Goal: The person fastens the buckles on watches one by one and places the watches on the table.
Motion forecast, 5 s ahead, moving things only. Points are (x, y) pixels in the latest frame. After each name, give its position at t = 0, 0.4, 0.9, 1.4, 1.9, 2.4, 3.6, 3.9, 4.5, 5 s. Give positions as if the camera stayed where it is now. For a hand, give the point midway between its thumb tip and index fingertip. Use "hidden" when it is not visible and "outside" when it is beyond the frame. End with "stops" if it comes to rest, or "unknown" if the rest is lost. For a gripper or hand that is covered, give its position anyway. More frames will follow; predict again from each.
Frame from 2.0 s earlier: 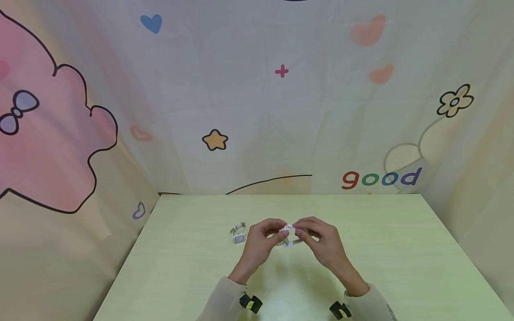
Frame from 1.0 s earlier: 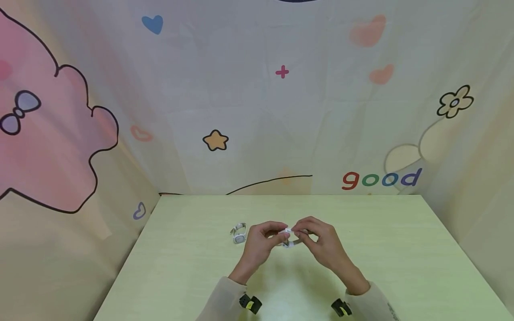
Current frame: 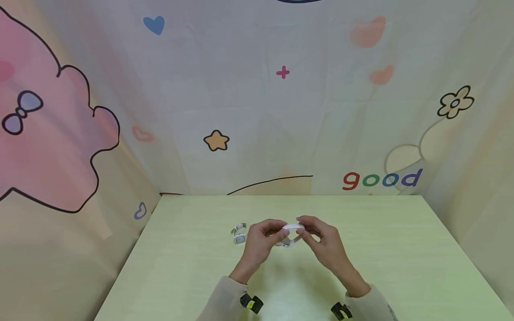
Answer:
white strap watch: (292, 235) (292, 237) (293, 237) (294, 238) (293, 240) (296, 235) (316, 228) (319, 228) (324, 233) (325, 240)
left hand: (288, 223) (289, 222) (292, 224) (291, 223) (290, 226) (292, 222) (309, 217) (312, 217) (316, 223) (317, 230)
right hand: (297, 223) (298, 221) (298, 222) (299, 223) (300, 227) (302, 223) (320, 215) (323, 215) (327, 220) (329, 226)

